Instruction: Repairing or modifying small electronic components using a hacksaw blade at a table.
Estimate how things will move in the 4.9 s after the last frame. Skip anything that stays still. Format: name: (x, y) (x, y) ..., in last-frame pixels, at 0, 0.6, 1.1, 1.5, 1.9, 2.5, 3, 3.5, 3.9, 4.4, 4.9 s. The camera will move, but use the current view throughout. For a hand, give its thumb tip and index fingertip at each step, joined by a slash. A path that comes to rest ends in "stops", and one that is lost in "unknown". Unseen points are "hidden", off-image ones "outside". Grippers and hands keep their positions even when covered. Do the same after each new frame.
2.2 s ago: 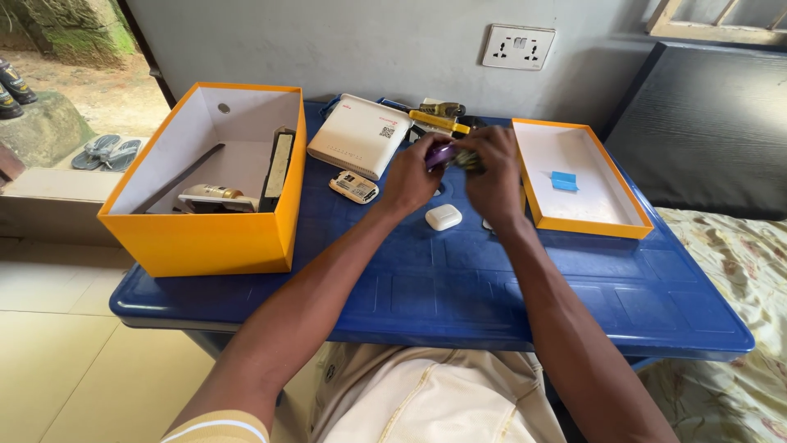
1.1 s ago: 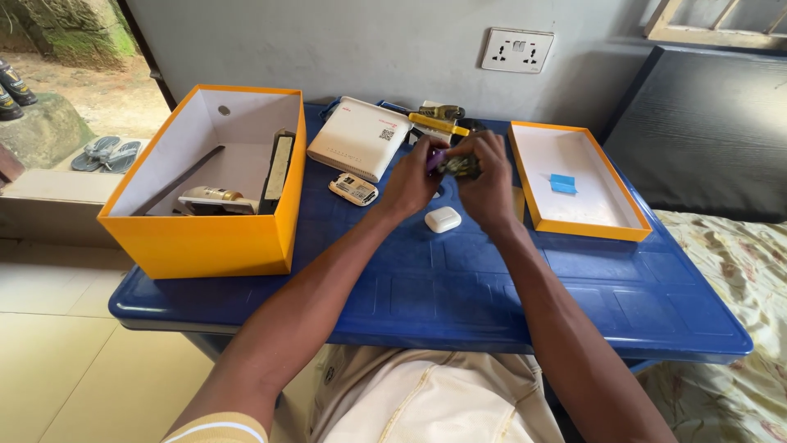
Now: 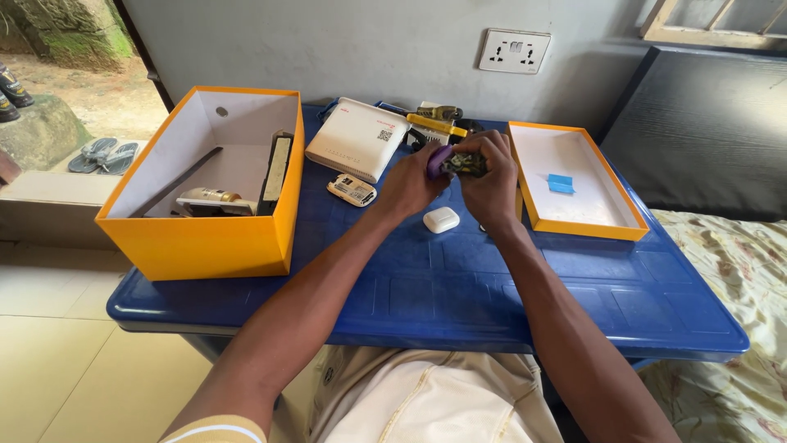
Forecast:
left hand: (452, 177)/(445, 148) (447, 178)/(442, 161) (445, 176)/(440, 166) (447, 178)/(439, 160) (450, 173)/(446, 150) (417, 130)/(444, 149) (418, 132)/(440, 156) (426, 134)/(447, 153) (429, 136)/(448, 149) (430, 138)/(453, 136) (431, 135)/(452, 138)
right hand: (454, 167)/(457, 152) (458, 171)/(457, 152) (454, 170)/(453, 156) (456, 169)/(459, 148) (452, 180)/(450, 155) (448, 164)/(453, 147) (444, 162)/(453, 148) (449, 154)/(461, 142) stops

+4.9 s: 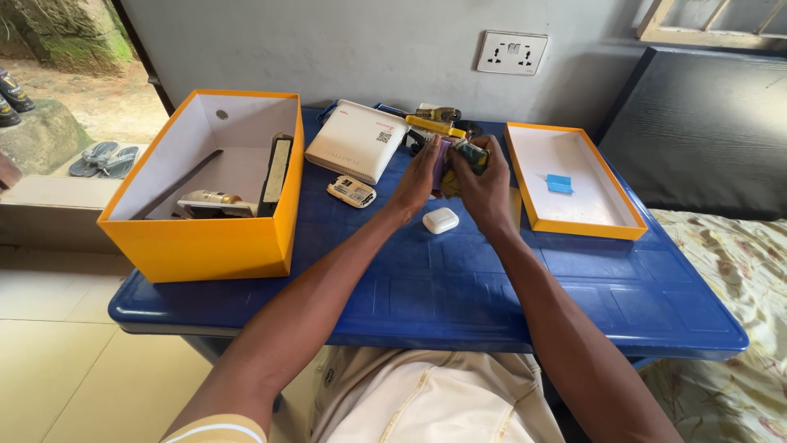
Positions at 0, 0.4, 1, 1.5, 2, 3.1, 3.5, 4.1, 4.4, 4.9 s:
small purple plastic device: (440, 166) (436, 172) (439, 172) (427, 153) (439, 151) (439, 153) (436, 161) (431, 161) (431, 151) (420, 157)
yellow and dark patterned cloth: (465, 161) (460, 166) (466, 167) (443, 177) (454, 170) (451, 173) (461, 168) (454, 169) (439, 179) (442, 175)
left hand: (432, 138)/(454, 142) (429, 143)/(456, 150) (437, 143)/(450, 141) (417, 134)/(425, 138) (430, 137)/(448, 142) (422, 138)/(448, 134) (419, 136)/(448, 133) (414, 134)/(440, 133) (416, 130)/(430, 121) (398, 131)/(424, 131)
right hand: (451, 155)/(463, 150) (444, 164)/(456, 152) (450, 160)/(463, 154) (427, 179)/(439, 167) (440, 166)/(450, 159) (435, 172)/(447, 162) (443, 164)/(457, 157) (438, 168)/(451, 159) (426, 181)/(435, 164) (432, 190)/(439, 165)

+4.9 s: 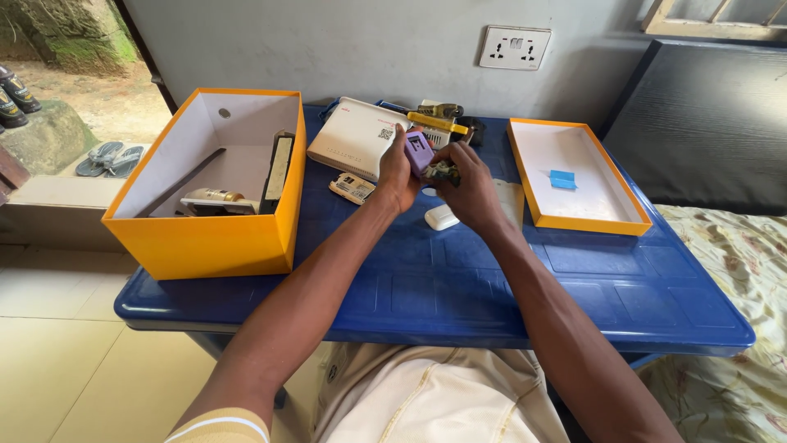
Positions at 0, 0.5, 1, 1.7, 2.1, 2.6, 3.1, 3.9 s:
small purple plastic device: (419, 153) (420, 154) (416, 158) (423, 163) (441, 173) (437, 162) (434, 163) (424, 153)
yellow and dark patterned cloth: (441, 171) (445, 170) (457, 168) (453, 171) (476, 156) (469, 161) (458, 168) (439, 180)
left hand: (397, 127)/(424, 127) (396, 127)/(424, 126) (391, 129)/(424, 142) (411, 127)/(430, 152) (439, 137)/(450, 154) (451, 171)/(448, 147) (441, 171)/(442, 151) (428, 128)/(437, 146)
right hand: (432, 186)/(438, 160) (436, 186)/(442, 160) (438, 170)/(449, 156) (437, 164)/(447, 157) (465, 148)/(473, 145) (453, 156)/(461, 149) (440, 169)/(449, 157) (421, 176)/(431, 167)

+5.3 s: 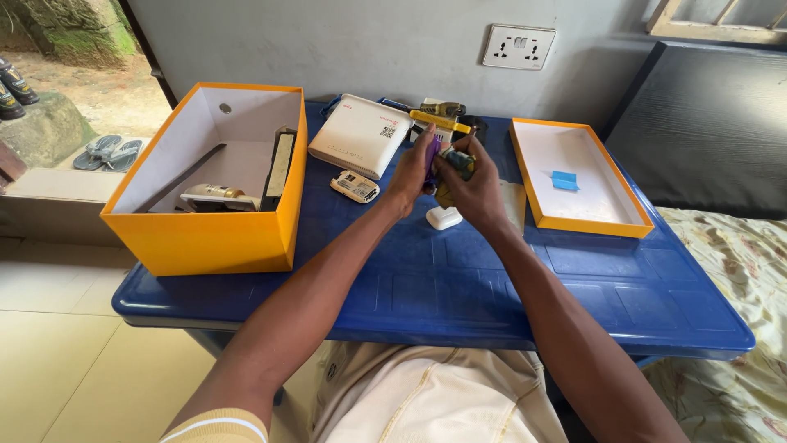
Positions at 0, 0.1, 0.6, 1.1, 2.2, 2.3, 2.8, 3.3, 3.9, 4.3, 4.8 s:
small purple plastic device: (433, 158) (437, 162) (437, 177) (440, 168) hidden hidden (434, 200) (433, 197) (430, 154) (435, 168) (434, 162)
yellow and dark patterned cloth: (455, 170) (462, 163) (464, 161) (467, 164) (467, 165) (466, 165) (464, 166) (476, 161) (488, 150) (474, 154) (470, 156)
left hand: (426, 126)/(448, 150) (435, 129)/(441, 165) (444, 134)/(445, 173) (436, 140)/(456, 145) (452, 146)/(459, 136) (454, 148)/(462, 134) (451, 145)/(452, 142) (435, 216)/(449, 177) (433, 129)/(451, 122) (436, 134)/(451, 157) (428, 126)/(444, 148)
right hand: (437, 162)/(447, 155) (446, 155)/(455, 148) (449, 151)/(459, 148) (457, 148)/(460, 150) (464, 147)/(461, 148) (463, 148)/(461, 146) (456, 150)/(458, 149) (468, 145)/(475, 143) (482, 137)/(492, 136) (460, 144)/(469, 140) (458, 145)/(468, 145)

